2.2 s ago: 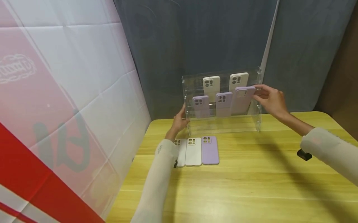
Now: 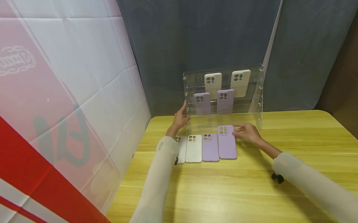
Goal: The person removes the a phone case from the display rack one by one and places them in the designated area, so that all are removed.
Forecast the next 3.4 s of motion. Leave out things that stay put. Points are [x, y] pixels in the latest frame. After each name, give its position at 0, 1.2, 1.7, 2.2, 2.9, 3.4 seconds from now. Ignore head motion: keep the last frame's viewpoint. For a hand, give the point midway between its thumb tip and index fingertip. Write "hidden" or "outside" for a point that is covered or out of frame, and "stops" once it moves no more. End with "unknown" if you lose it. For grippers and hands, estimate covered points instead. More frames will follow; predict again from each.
right hand: [225, 129] [224, 135] [225, 133] [226, 119] [226, 100] [224, 95]

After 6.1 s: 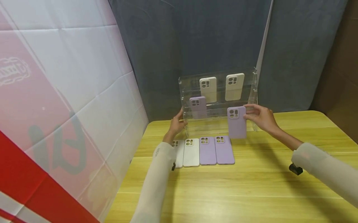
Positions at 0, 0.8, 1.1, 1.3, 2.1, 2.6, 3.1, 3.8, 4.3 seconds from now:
purple phone case: [237, 122] [240, 134] [240, 140] [241, 144] [242, 148] stops
right hand: [236, 111] [238, 122] [238, 126] [238, 130] [237, 136] [238, 137] [234, 130] [220, 115] [207, 106]

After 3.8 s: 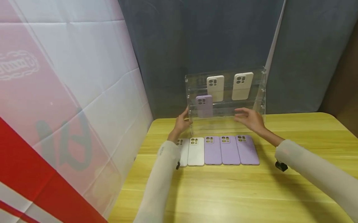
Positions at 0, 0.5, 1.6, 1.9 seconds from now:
right hand: [226, 115] [214, 105] [204, 100] [207, 98]

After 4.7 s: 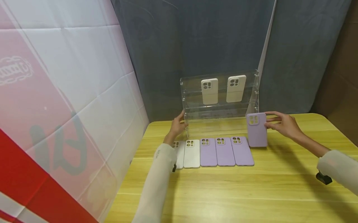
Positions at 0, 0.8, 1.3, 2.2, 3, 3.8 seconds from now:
purple phone case: [257, 129] [259, 143] [260, 149] stops
right hand: [256, 119] [257, 130] [255, 137] [256, 138] [251, 114] [242, 93]

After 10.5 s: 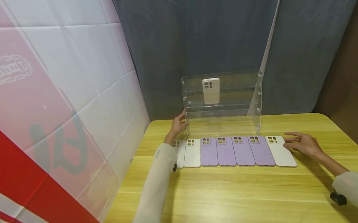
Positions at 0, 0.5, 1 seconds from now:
right hand: [275, 139] [272, 129] [257, 109]

